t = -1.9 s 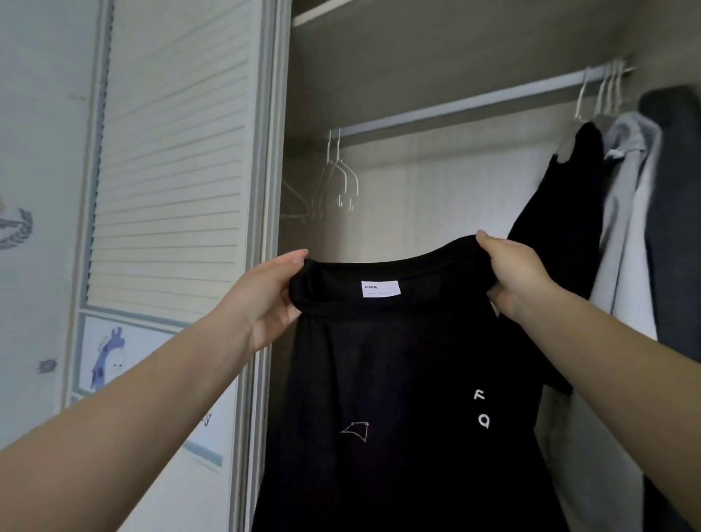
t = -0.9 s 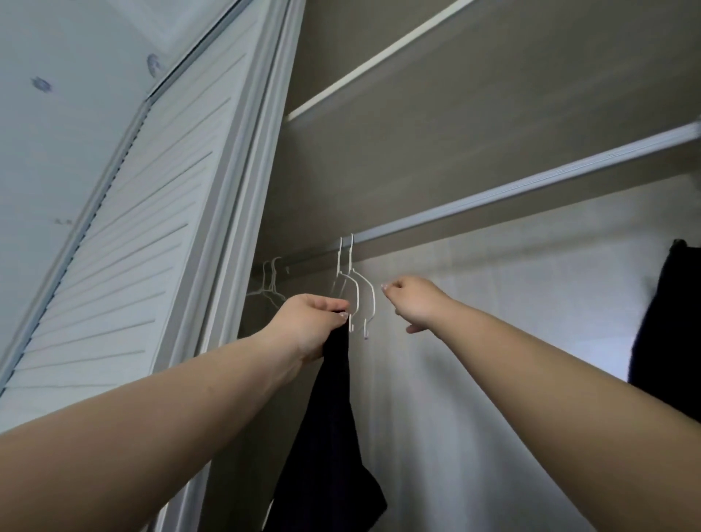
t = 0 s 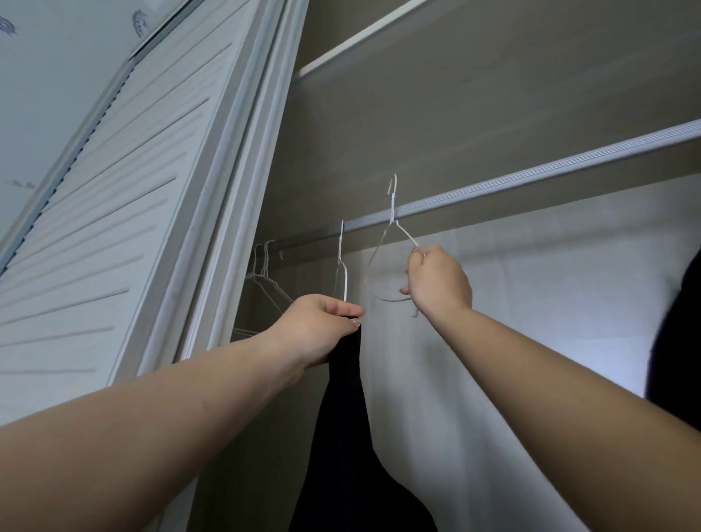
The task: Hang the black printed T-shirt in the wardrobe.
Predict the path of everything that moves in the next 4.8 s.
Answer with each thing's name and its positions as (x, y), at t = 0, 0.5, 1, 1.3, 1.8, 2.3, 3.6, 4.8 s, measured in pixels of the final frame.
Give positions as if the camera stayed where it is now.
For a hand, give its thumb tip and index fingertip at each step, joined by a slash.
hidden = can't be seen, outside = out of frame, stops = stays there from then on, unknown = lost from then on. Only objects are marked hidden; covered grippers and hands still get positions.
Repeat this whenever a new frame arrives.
black printed T-shirt: (353, 461) outside outside outside outside outside outside outside
white wire hanger: (394, 261) (542, 416) outside hidden hidden outside outside outside
left hand: (357, 324)/(365, 319) (361, 438)/(387, 460) outside outside outside outside outside outside
right hand: (422, 247)/(416, 264) (557, 370)/(564, 404) outside outside outside outside outside outside

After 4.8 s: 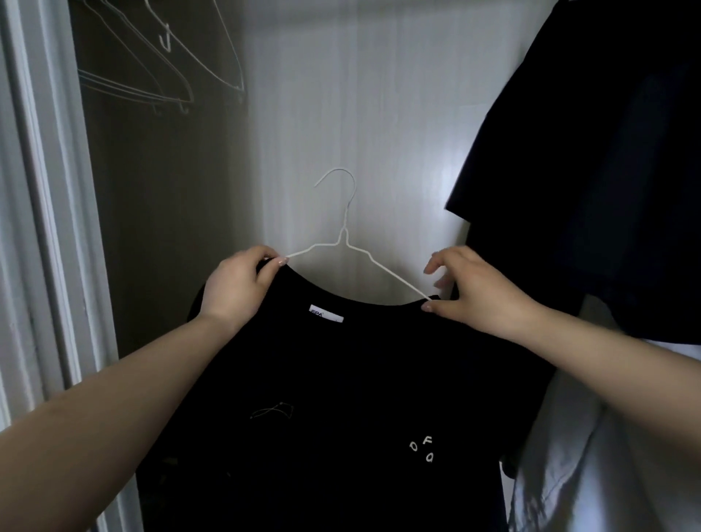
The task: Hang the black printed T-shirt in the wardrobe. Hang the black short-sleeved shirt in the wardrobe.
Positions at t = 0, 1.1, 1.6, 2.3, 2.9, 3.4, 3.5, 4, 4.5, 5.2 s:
black printed T-shirt: (340, 417) (485, 207) (573, 111) (581, 114) (626, 118) hidden hidden hidden hidden hidden
white wire hanger: (348, 258) outside outside outside outside hidden hidden hidden hidden hidden
left hand: (281, 257)/(278, 259) (485, 20)/(484, 43) outside outside (427, 73)/(421, 88) (78, 430)/(79, 412) outside unknown
right hand: (421, 307)/(423, 274) (513, 34)/(500, 40) outside outside (427, 51)/(422, 46) (128, 337)/(102, 341) outside unknown

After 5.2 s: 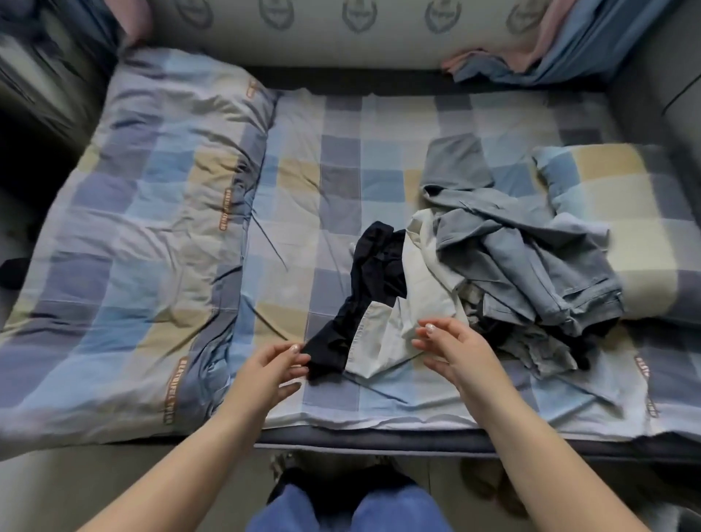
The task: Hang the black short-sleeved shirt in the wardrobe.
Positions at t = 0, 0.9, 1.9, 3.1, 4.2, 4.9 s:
black short-sleeved shirt: (367, 285) (368, 291) (369, 236) (417, 222) (384, 276) outside
left hand: (295, 346)/(303, 346) (322, 353)/(317, 338) (355, 257)/(357, 236) outside (292, 127)/outside unknown
right hand: (424, 328)/(416, 324) (332, 350)/(345, 337) (376, 215)/(364, 220) (551, 65)/(554, 31) unknown

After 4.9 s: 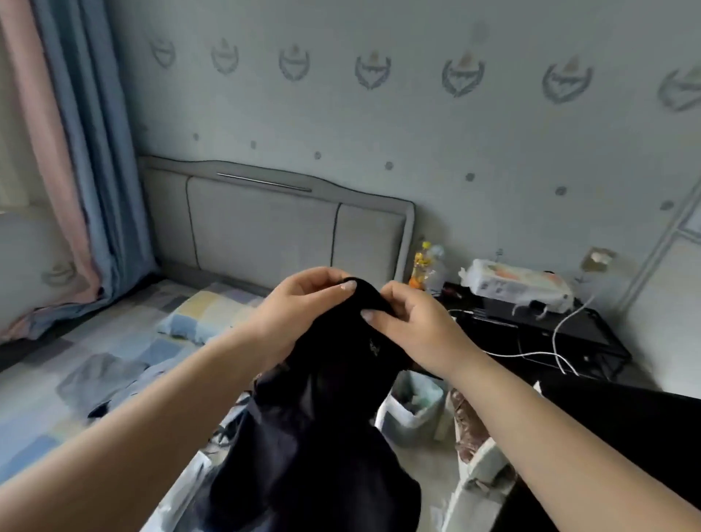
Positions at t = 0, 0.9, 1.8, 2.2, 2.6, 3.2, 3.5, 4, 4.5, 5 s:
black short-sleeved shirt: (318, 428) outside outside outside outside outside outside outside outside outside
left hand: (354, 286)/(358, 288) outside outside outside outside outside outside outside outside outside
right hand: (358, 312)/(368, 316) outside outside outside outside outside outside outside unknown

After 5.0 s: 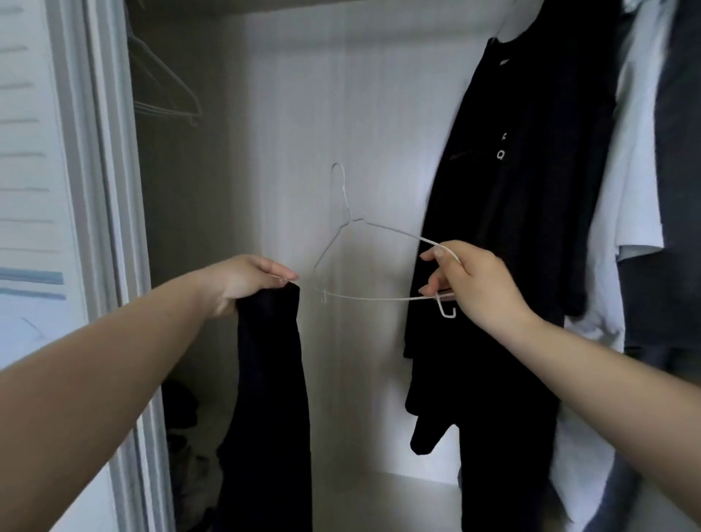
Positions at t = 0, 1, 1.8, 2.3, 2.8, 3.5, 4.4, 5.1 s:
black short-sleeved shirt: (268, 411) (225, 465) (263, 452) (255, 454) (270, 491) (287, 516) (311, 519) (333, 510)
white wire hanger: (372, 263) (340, 322) (331, 335) (338, 334) (294, 343) (306, 358) (332, 347) (344, 354)
left hand: (285, 286)/(295, 284) (235, 324)/(256, 316) (301, 274)/(295, 294) (297, 274)/(304, 278) (244, 292)/(251, 286) (298, 326)/(303, 324) (265, 347)/(276, 334) (275, 361)/(287, 359)
right hand: (437, 246)/(421, 259) (462, 293)/(440, 302) (422, 333)/(404, 338) (304, 460)/(292, 401) (356, 472)/(373, 467) (371, 405)/(390, 402) (416, 381)/(444, 404) (432, 359)/(438, 361)

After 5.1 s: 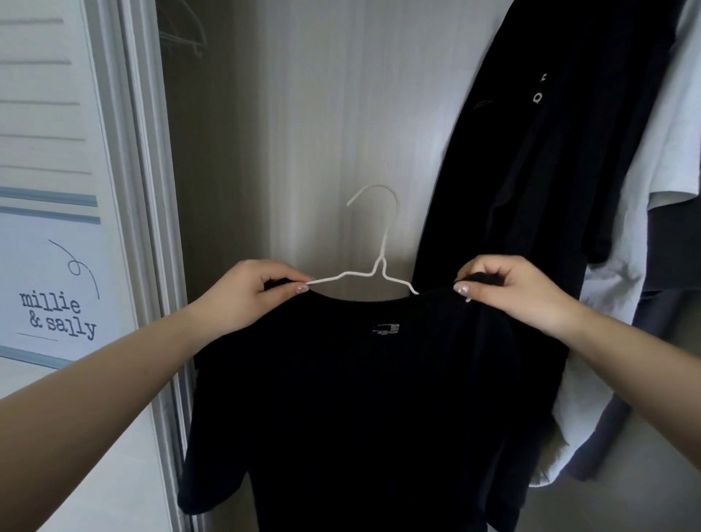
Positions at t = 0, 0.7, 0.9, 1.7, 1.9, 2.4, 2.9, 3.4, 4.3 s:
black short-sleeved shirt: (361, 411) (371, 400) (375, 399) (397, 358) (399, 315) (437, 187) (490, 81) (502, 85) (496, 135)
white wire hanger: (375, 280) (387, 249) (391, 253) (379, 201) (400, 149) (466, 3) outside outside outside
left hand: (304, 288)/(317, 285) (301, 260)/(292, 266) (297, 263)/(298, 268) (358, 213)/(333, 210) (403, 189)/(417, 192) (491, 61)/(497, 54) outside outside (419, 71)/(426, 75)
right hand: (456, 288)/(460, 291) (462, 283)/(453, 294) (465, 291)/(455, 301) (436, 240)/(418, 221) (440, 192)/(420, 173) (471, 41)/(465, 27) outside outside (452, 38)/(443, 4)

